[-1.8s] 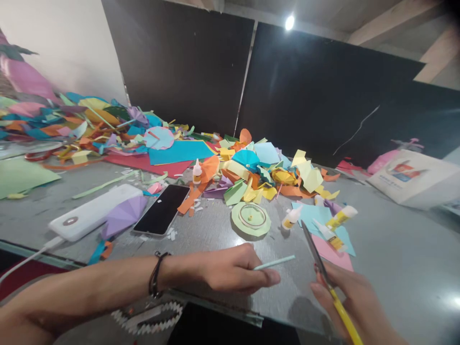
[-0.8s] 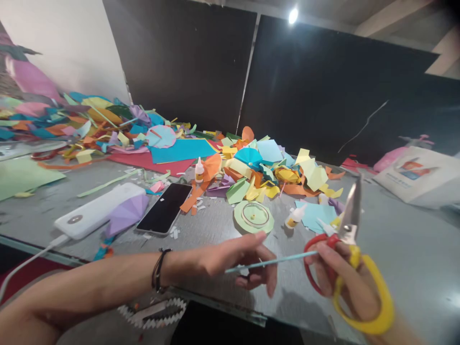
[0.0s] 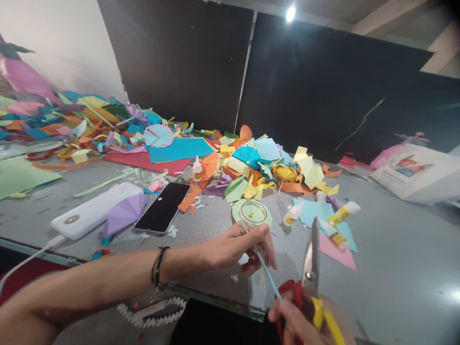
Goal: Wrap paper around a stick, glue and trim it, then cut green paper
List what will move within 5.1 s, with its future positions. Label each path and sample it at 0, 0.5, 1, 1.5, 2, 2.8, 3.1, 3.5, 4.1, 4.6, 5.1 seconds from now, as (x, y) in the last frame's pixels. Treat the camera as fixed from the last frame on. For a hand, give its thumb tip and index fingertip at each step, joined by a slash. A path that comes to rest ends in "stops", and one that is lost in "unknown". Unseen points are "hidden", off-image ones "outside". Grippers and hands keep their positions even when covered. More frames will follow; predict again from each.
red and yellow scissors: (334, 275) (327, 283) (298, 275) (293, 278) (298, 280) (298, 249) (326, 251) stops
light blue paper-wrapped stick: (262, 261) (246, 227) (258, 247) (257, 250) (257, 254) (254, 261) (254, 250) (248, 233) (268, 228) (271, 229) (272, 228)
left hand: (270, 224)/(273, 268) (262, 221)/(266, 241) (265, 241)/(259, 253) (265, 246)/(260, 258) (268, 248)/(261, 259) (269, 257)/(265, 263) (260, 237)/(274, 239) (257, 212)/(264, 224) (265, 221)/(262, 216) (264, 220)/(266, 212) (263, 219)/(265, 212)

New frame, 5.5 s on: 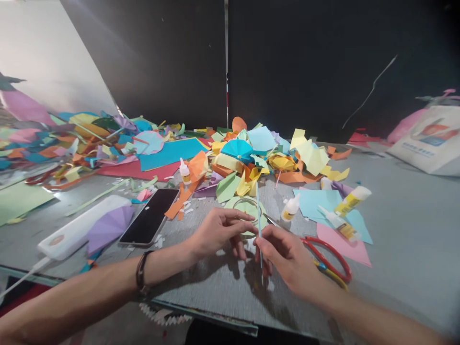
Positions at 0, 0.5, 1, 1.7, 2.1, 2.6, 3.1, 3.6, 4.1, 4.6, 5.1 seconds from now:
light blue paper-wrapped stick: (259, 231) (254, 230) (250, 233) (251, 233) (263, 228) (262, 227) (274, 213) (276, 210) (260, 212) stops
left hand: (255, 224)/(256, 224) (251, 216)/(253, 234) (255, 224)/(251, 234) (254, 222)/(246, 233) (242, 218)/(245, 211) (240, 221)/(247, 217) (242, 220)/(246, 218) (245, 219)/(248, 219) (247, 223)/(250, 226) (247, 226)/(251, 231) (255, 240)/(259, 244)
right hand: (254, 237)/(259, 251) (258, 236)/(256, 251) (249, 241)/(250, 254) (249, 244)/(251, 258) (258, 235)/(260, 249) (259, 232)/(261, 249) (277, 225)/(284, 241) (274, 221)/(282, 235) (283, 231)/(280, 231) (306, 244)/(305, 247) (311, 222)/(303, 225)

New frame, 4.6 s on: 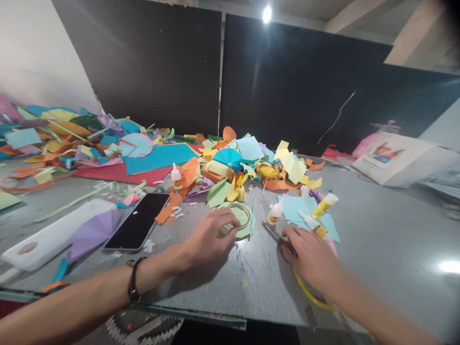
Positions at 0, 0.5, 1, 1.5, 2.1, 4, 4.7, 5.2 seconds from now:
creased light green paper: (219, 193) (219, 193) (219, 193) (219, 193) (220, 188) (239, 256) (255, 245) (246, 222)
left hand: (238, 228)/(241, 232) (245, 240)/(248, 244) (238, 223)/(239, 229) (216, 202)/(219, 193) (221, 199)/(220, 180) unknown
right hand: (288, 244)/(287, 247) (292, 223)/(286, 226) (252, 226)/(249, 231) (257, 227)/(252, 232) (258, 224)/(252, 223) (263, 238)/(257, 228) (272, 246)/(261, 244) (268, 243)/(254, 237)

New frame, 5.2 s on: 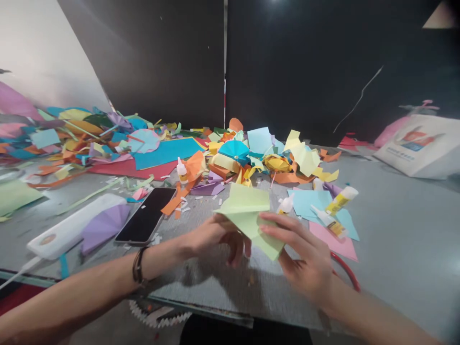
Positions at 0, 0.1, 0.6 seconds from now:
red and yellow scissors: (344, 268) (344, 268) (309, 258)
creased light green paper: (252, 218) (252, 215) (233, 207)
left hand: (247, 225)/(251, 245) (254, 250)/(260, 257) (252, 225)/(248, 249)
right hand: (276, 241)/(260, 235) (273, 241)/(259, 232) (309, 248)/(309, 248)

